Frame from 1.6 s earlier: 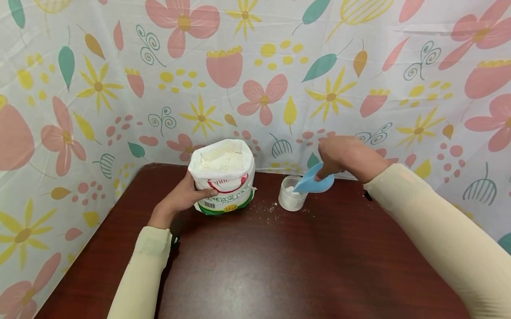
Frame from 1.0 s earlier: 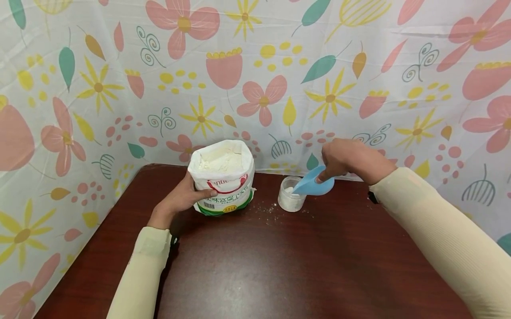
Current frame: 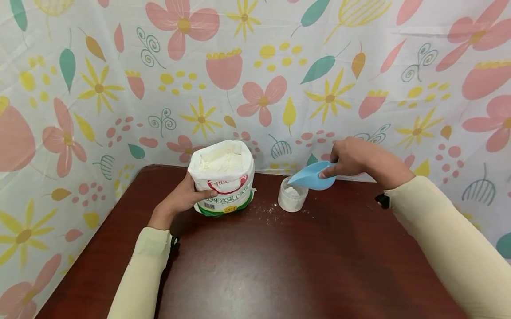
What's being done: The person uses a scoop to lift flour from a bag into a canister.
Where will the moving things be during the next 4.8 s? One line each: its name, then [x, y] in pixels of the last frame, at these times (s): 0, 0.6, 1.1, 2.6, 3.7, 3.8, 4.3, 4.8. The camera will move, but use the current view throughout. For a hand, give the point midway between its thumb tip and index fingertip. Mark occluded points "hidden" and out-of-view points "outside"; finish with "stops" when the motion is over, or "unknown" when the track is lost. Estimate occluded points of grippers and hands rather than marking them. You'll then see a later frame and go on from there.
light blue plastic scoop: [316, 177] [305, 169] [292, 164] [255, 160] [250, 164] [249, 163] [247, 164] [245, 165]
right hand: [340, 174] [330, 170] [319, 167] [286, 163] [277, 164] [276, 164] [273, 166] [271, 165]

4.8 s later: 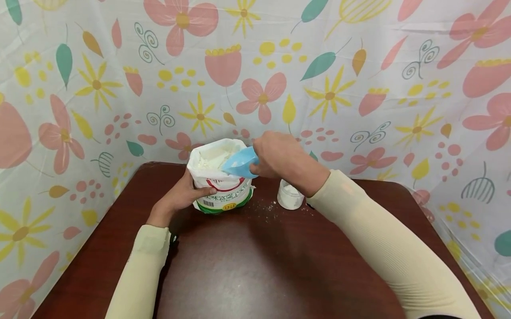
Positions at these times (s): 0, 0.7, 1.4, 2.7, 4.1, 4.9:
light blue plastic scoop: [244, 163] [241, 163] [239, 164] [234, 164] [230, 162] [227, 162]
right hand: [270, 163] [266, 163] [262, 162] [256, 160] [253, 160] [248, 161]

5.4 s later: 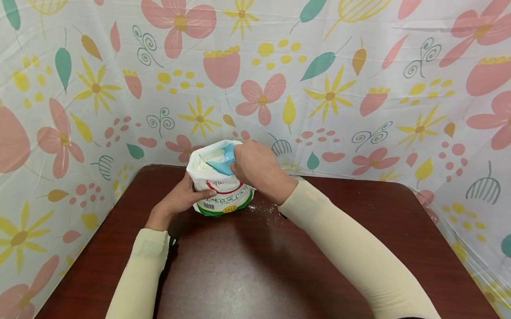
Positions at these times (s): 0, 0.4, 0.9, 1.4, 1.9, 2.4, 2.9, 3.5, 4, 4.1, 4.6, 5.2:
light blue plastic scoop: [226, 162] [227, 160] [226, 160] [230, 159] [235, 158] [241, 156] [248, 155] [262, 155] [278, 159] [282, 160] [299, 166] [319, 176]
right hand: [247, 165] [247, 166] [248, 165] [253, 163] [258, 161] [264, 162] [274, 159] [291, 161] [308, 168] [312, 170] [329, 179] [348, 187]

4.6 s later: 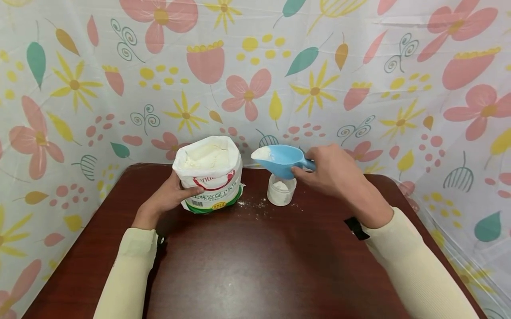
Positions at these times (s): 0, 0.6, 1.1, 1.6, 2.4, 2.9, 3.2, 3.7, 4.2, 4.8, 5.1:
light blue plastic scoop: [285, 161] [304, 170] [311, 177] [314, 181] [309, 180] [306, 179] [305, 178] [300, 178] [297, 178] stops
right hand: [314, 173] [333, 180] [340, 186] [342, 189] [336, 186] [331, 185] [328, 185] [323, 181] [318, 177] [311, 171] [310, 167]

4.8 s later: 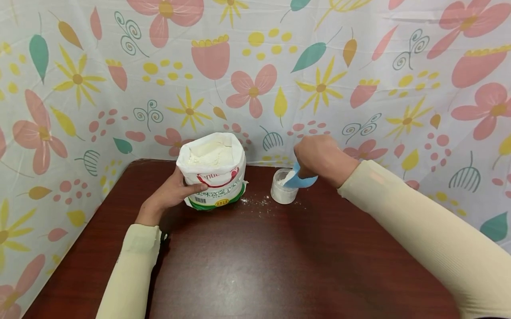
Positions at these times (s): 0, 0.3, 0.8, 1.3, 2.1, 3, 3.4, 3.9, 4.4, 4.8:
light blue plastic scoop: [300, 176] [301, 175] [304, 174] [306, 174] [308, 172] [293, 159] [284, 155] [272, 151] [255, 151] [246, 151]
right hand: [316, 169] [315, 166] [320, 163] [322, 166] [331, 163] [322, 160] [315, 158] [304, 152] [286, 152] [274, 151]

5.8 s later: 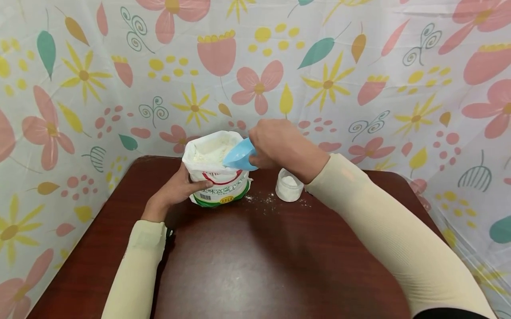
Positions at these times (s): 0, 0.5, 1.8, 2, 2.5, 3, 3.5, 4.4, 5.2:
light blue plastic scoop: [244, 155] [240, 156] [233, 157] [233, 158] [231, 157] [229, 157] [227, 156] [223, 156] [222, 153]
right hand: [268, 153] [264, 151] [256, 152] [255, 151] [253, 150] [251, 150] [249, 149] [246, 150] [245, 153]

